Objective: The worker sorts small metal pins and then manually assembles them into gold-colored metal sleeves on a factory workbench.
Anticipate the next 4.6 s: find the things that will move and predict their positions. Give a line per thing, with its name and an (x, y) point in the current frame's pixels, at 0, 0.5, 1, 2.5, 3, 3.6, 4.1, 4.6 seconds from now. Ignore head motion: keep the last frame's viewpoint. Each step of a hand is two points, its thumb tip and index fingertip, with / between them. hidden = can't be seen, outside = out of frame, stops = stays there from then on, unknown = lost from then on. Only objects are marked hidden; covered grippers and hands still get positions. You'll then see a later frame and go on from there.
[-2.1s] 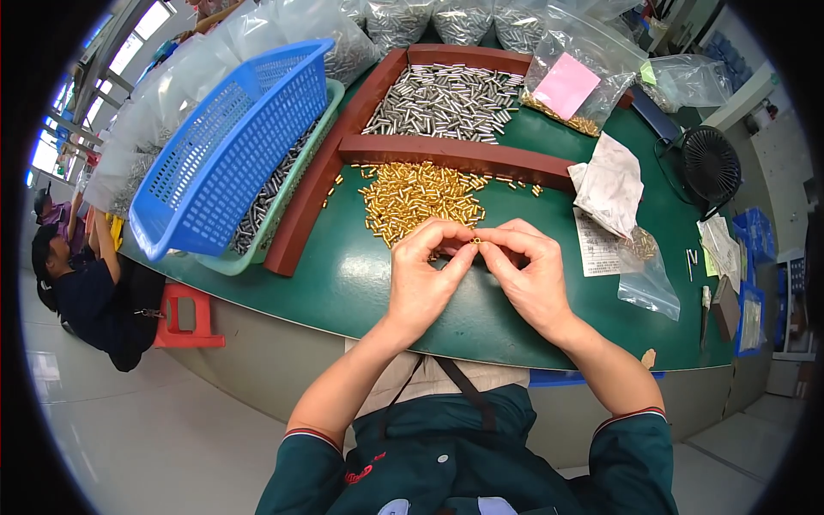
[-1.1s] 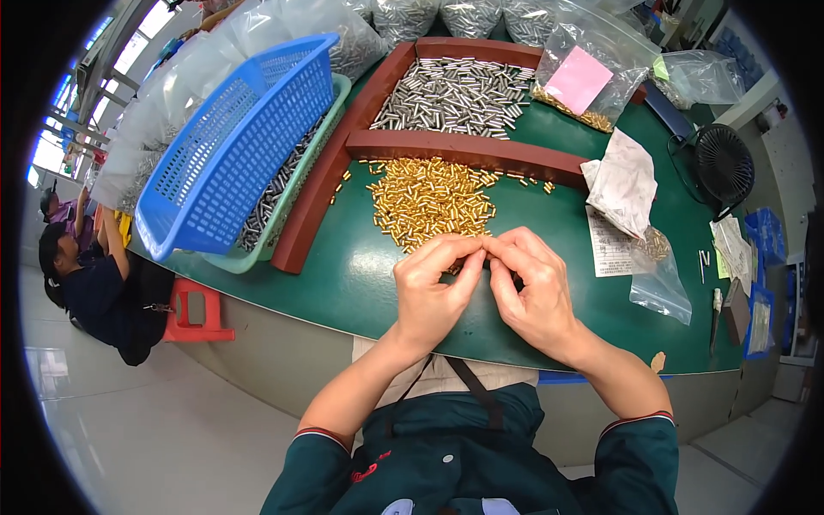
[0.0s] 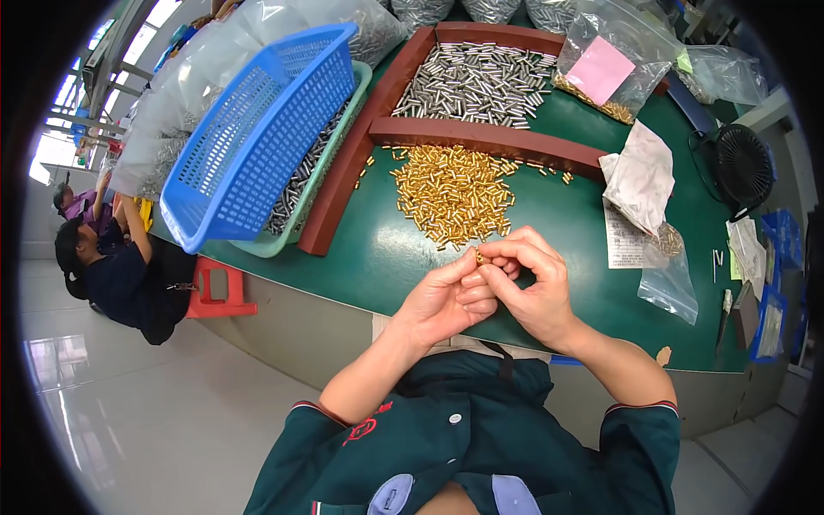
small gold metal sleeve: hidden hidden hidden (511, 231) (512, 237) (484, 267) stops
right hand: (485, 266)/(480, 250) (489, 264)/(491, 253) (489, 265)/(491, 257) (513, 239)/(517, 235) (516, 242)/(519, 239) (486, 272)/(481, 261) stops

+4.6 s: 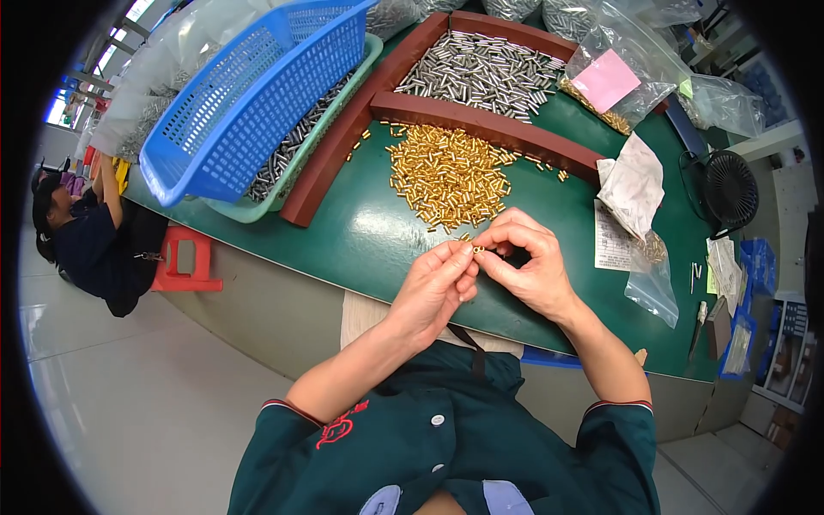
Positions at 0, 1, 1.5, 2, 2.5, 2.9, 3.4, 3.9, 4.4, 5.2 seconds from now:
small gold metal sleeve: (478, 248) (511, 224) (518, 217) (507, 224) (460, 266) hidden hidden hidden hidden hidden
small gold metal sleeve: hidden hidden hidden hidden hidden hidden hidden (479, 233) (473, 254) (471, 253)
handful of gold metal sleeves: hidden (457, 263) (457, 262) (458, 263) (458, 276) (434, 271) (438, 270) (439, 270) hidden hidden
left hand: (462, 245)/(471, 255) (446, 236)/(472, 255) (445, 239)/(466, 256) (445, 239)/(469, 256) (446, 242)/(474, 261) (421, 244)/(443, 260) (425, 242)/(449, 259) (427, 242)/(451, 259) (455, 246)/(469, 266) (453, 244)/(469, 257)
right hand: (477, 256)/(475, 245) (519, 216)/(509, 228) (525, 212)/(516, 220) (512, 223)/(497, 219) (478, 262)/(472, 250) (480, 251)/(479, 241) (482, 256)/(476, 248) (487, 242)/(486, 236) (472, 260)/(473, 249) (471, 259)/(467, 247)

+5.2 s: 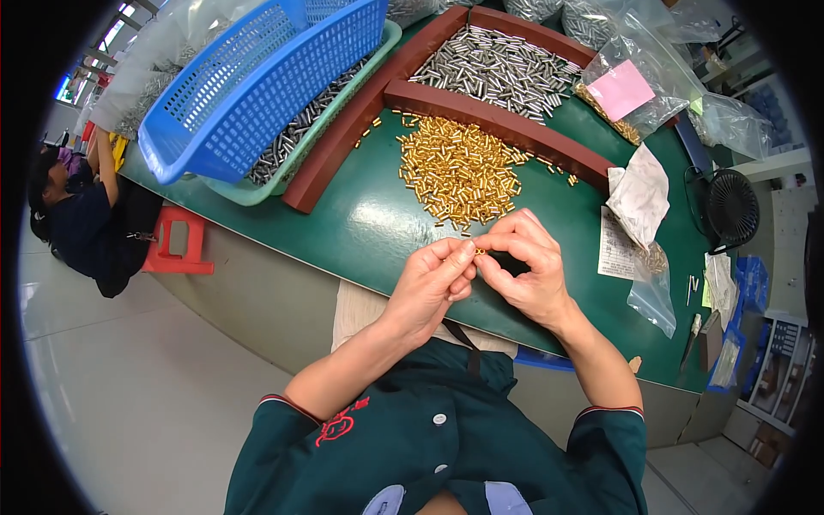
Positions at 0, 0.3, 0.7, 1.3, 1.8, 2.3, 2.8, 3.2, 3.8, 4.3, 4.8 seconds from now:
right hand: (478, 258)/(476, 245) (478, 256)/(476, 243) (477, 254)/(471, 242) (484, 245)/(466, 241) (484, 246)/(466, 241) (487, 242)/(467, 240) (486, 241)/(467, 240) (493, 238)/(481, 236) (486, 250)/(480, 237) stops

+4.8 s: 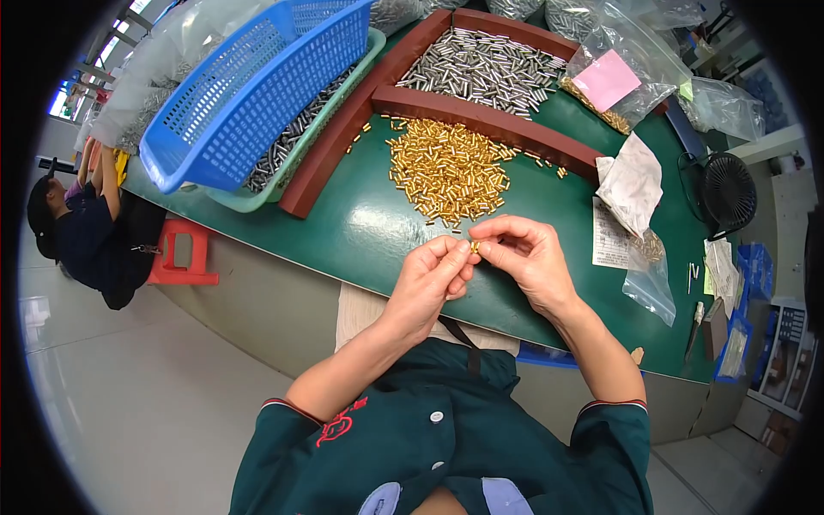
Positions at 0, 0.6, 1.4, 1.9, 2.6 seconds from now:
small gold metal sleeve: (474, 246) (477, 249) (477, 247) (510, 222) hidden
left hand: (461, 245)/(470, 262) (462, 245)/(471, 262) (457, 245)/(472, 271) (450, 241)/(468, 268) (443, 231)/(465, 251)
right hand: (477, 244)/(468, 232) (476, 250)/(465, 240) (479, 238)/(476, 247) (510, 207)/(503, 238) (510, 215)/(508, 203)

